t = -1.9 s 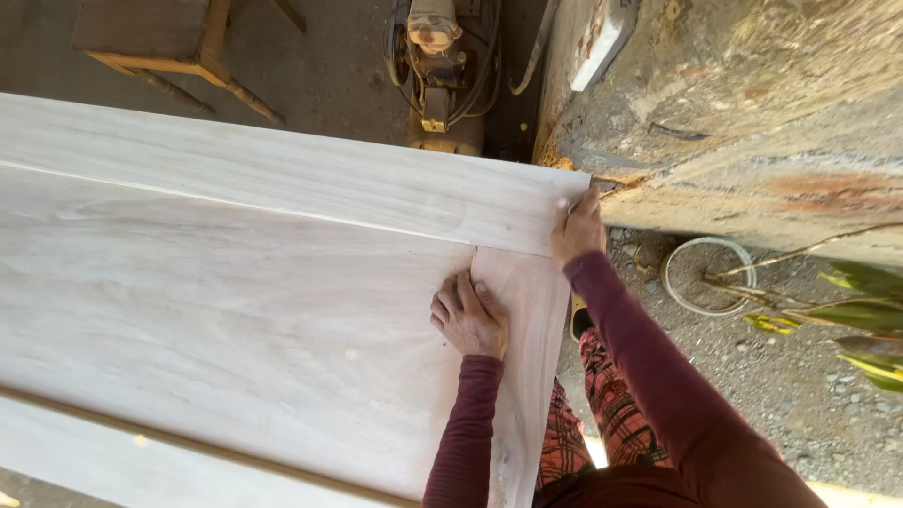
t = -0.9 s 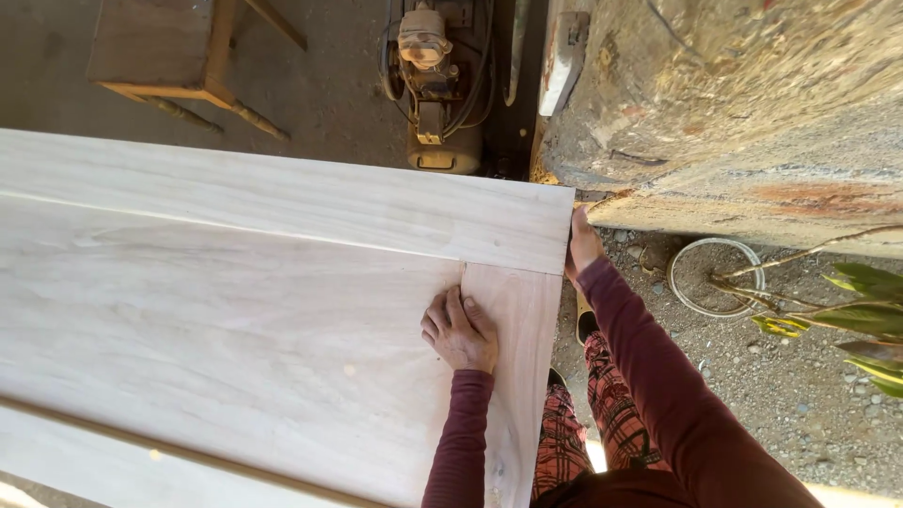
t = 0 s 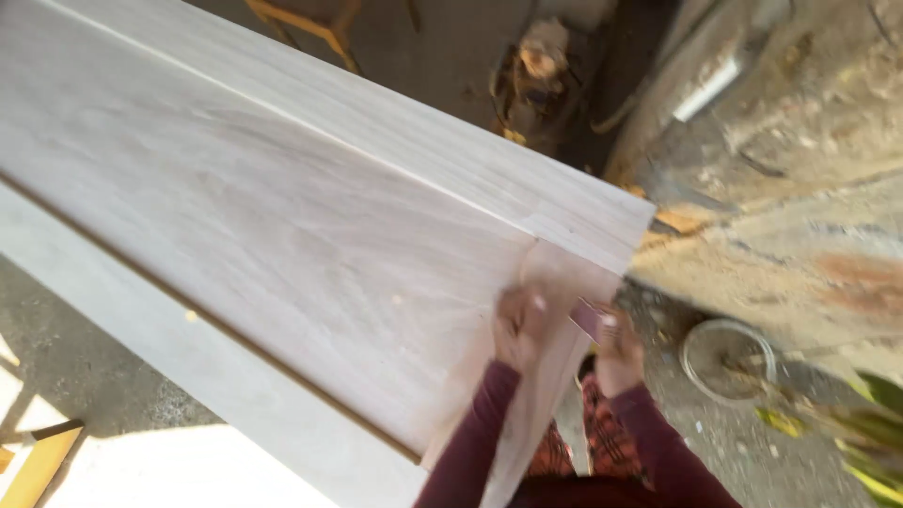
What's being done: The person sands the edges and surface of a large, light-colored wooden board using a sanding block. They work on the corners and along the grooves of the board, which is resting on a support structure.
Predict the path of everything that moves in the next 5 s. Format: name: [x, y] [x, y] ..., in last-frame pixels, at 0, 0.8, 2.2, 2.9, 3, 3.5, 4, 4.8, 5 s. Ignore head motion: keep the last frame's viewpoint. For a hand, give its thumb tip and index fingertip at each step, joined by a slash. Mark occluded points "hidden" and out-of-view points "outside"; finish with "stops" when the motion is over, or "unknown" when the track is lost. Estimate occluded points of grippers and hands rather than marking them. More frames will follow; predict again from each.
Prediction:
small folded piece of sandpaper: [587, 319] hidden [631, 241] [651, 222] [655, 220] [664, 179] [659, 186] [657, 195] [643, 237]
left hand: [537, 308]/[539, 297] [515, 394]/[515, 386] [639, 243]/[629, 241] [667, 225]/[647, 224] [666, 224]/[650, 224] [667, 181]/[654, 188] [667, 187]/[652, 191] [660, 198]/[648, 202] [653, 233]/[641, 240]
right hand: [604, 324]/[592, 315] [574, 303]/[571, 258] [705, 210]/[678, 193] [696, 212]/[671, 174] [691, 213]/[668, 174] [694, 213]/[668, 174] [703, 215]/[664, 175] [692, 215]/[657, 176] [691, 212]/[656, 174]

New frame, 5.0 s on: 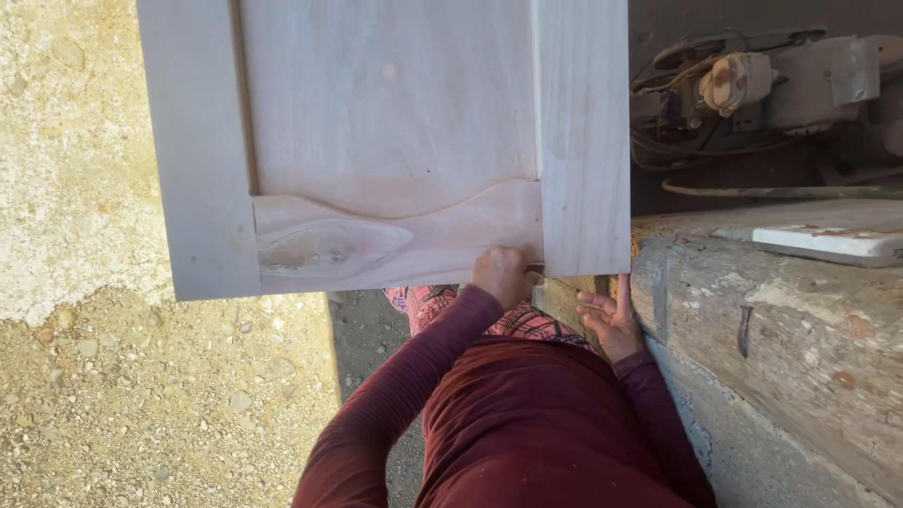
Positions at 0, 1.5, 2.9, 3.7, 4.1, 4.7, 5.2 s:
small folded piece of sandpaper: [535, 270] hidden hidden [471, 167] [479, 166] [492, 164] [502, 162]
left hand: [542, 278]/[531, 268] [429, 194]/[437, 181] [431, 191]/[439, 184] [456, 178]/[466, 168] [476, 177]/[481, 172] [510, 175]/[523, 167] [481, 173]/[494, 166]
right hand: [587, 313]/[624, 266] [531, 139]/[551, 104] [534, 69]/[586, 27] [537, 59]/[592, 14] [533, 65]/[587, 23] [535, 62]/[592, 21] [528, 57]/[580, 10]

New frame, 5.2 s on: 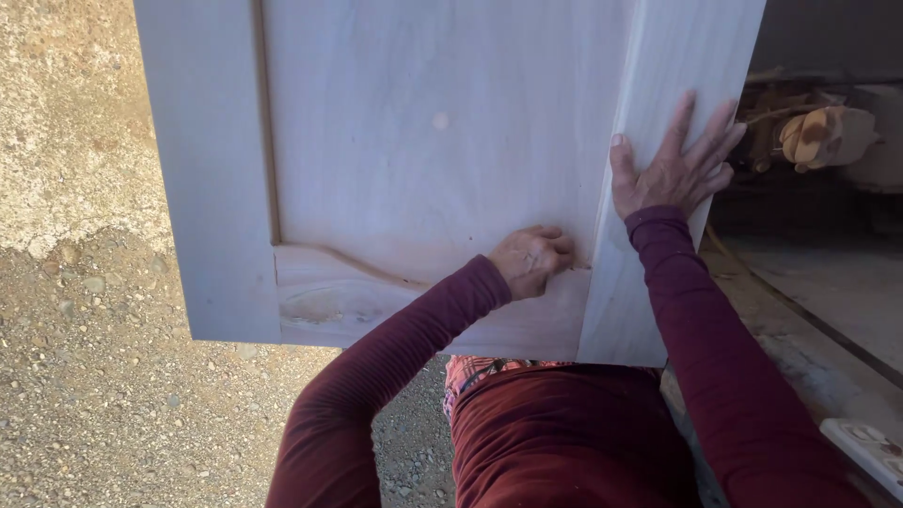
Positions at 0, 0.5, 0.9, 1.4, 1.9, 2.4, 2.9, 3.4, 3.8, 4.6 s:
small folded piece of sandpaper: [571, 264] [555, 266] [542, 267] hidden hidden hidden hidden [589, 268] hidden hidden
left hand: [545, 273]/[561, 268] [535, 288]/[557, 268] [514, 286]/[535, 269] [575, 271]/[588, 264] [549, 286]/[568, 269] [535, 290]/[553, 271] [536, 286]/[554, 271] [559, 283]/[584, 267] [572, 279]/[574, 272] [529, 293]/[531, 279]
right hand: [616, 139]/[694, 89] [617, 146]/[694, 97] [616, 140]/[693, 96] [619, 146]/[698, 102] [619, 148]/[698, 100] [628, 147]/[708, 100] [626, 143]/[704, 95] stops

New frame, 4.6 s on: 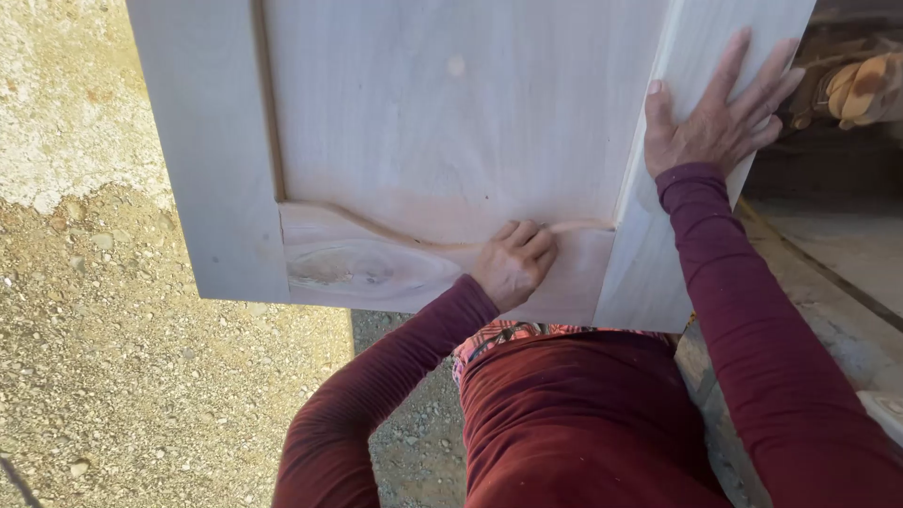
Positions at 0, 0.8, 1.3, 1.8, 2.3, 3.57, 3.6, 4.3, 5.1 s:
small folded piece of sandpaper: hidden hidden [506, 244] [423, 259] [427, 316] [450, 304] [443, 300] [387, 278] [362, 252]
left hand: [545, 268]/[549, 253] [569, 260]/[576, 243] [495, 270]/[500, 238] [405, 256]/[401, 242] [420, 342]/[409, 333] [258, 276]/[241, 286] [257, 275]/[241, 286] [268, 266]/[248, 273] [266, 270]/[248, 276]
right hand: [654, 101]/[746, 49] [649, 83]/[743, 29] [663, 102]/[740, 46] [636, 161]/[674, 125] [452, 318]/[442, 284] [457, 315]/[440, 292] [452, 311]/[435, 288] [415, 302]/[386, 267] [383, 269]/[360, 247]

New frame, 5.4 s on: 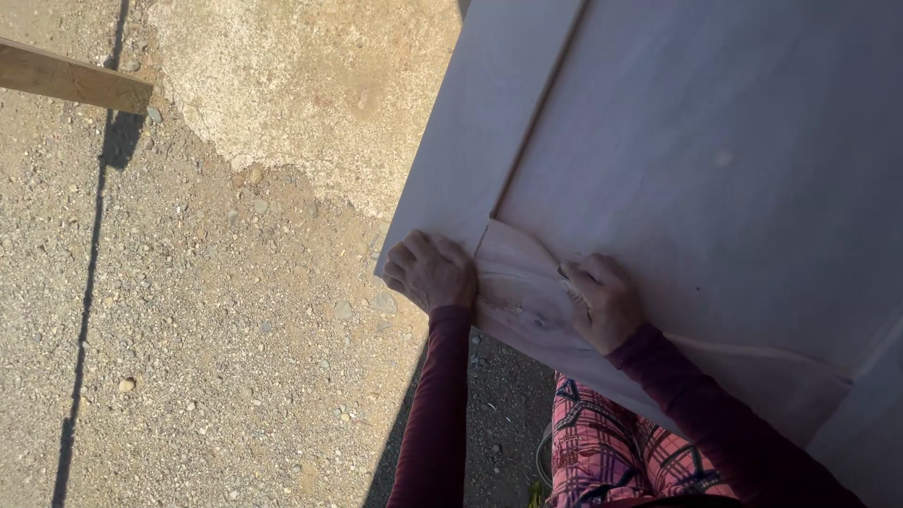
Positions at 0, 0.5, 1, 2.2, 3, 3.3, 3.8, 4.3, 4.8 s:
small folded piece of sandpaper: [566, 274] [508, 228] [506, 226] [511, 228] [526, 235] [509, 221] [506, 226] [512, 236] [520, 241]
right hand: [577, 294]/[563, 266] [503, 223]/[493, 210] [504, 226]/[493, 217] [507, 225]/[497, 217] [517, 233]/[509, 226] [515, 228]/[493, 209] [503, 229]/[489, 214] [513, 229]/[493, 225] [523, 237]/[505, 233]

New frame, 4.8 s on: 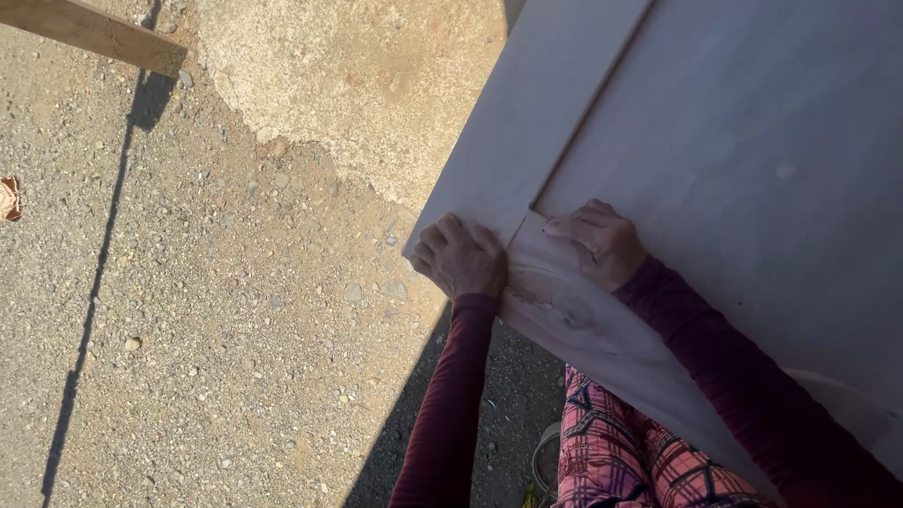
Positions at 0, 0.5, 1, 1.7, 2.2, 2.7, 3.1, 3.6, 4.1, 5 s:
small folded piece of sandpaper: [564, 237] [561, 222] [546, 214] [560, 230] [538, 214] [542, 224] [540, 223] [565, 239] [563, 243] [587, 296]
left hand: [478, 225]/[454, 223] [478, 229]/[453, 225] [476, 223]/[453, 220] [472, 226]/[449, 223] [471, 226]/[448, 222] [469, 228]/[448, 223] [470, 225]/[448, 221] [468, 227]/[445, 225] [469, 226]/[448, 222] [459, 244]/[435, 238]
right hand: [568, 233]/[550, 227] [562, 221]/[549, 217] [551, 212]/[536, 208] [555, 224]/[542, 222] [541, 210]/[530, 210] [550, 220]/[533, 215] [551, 222]/[536, 215] [568, 240]/[559, 230] [575, 251]/[560, 234] [603, 309]/[593, 287]

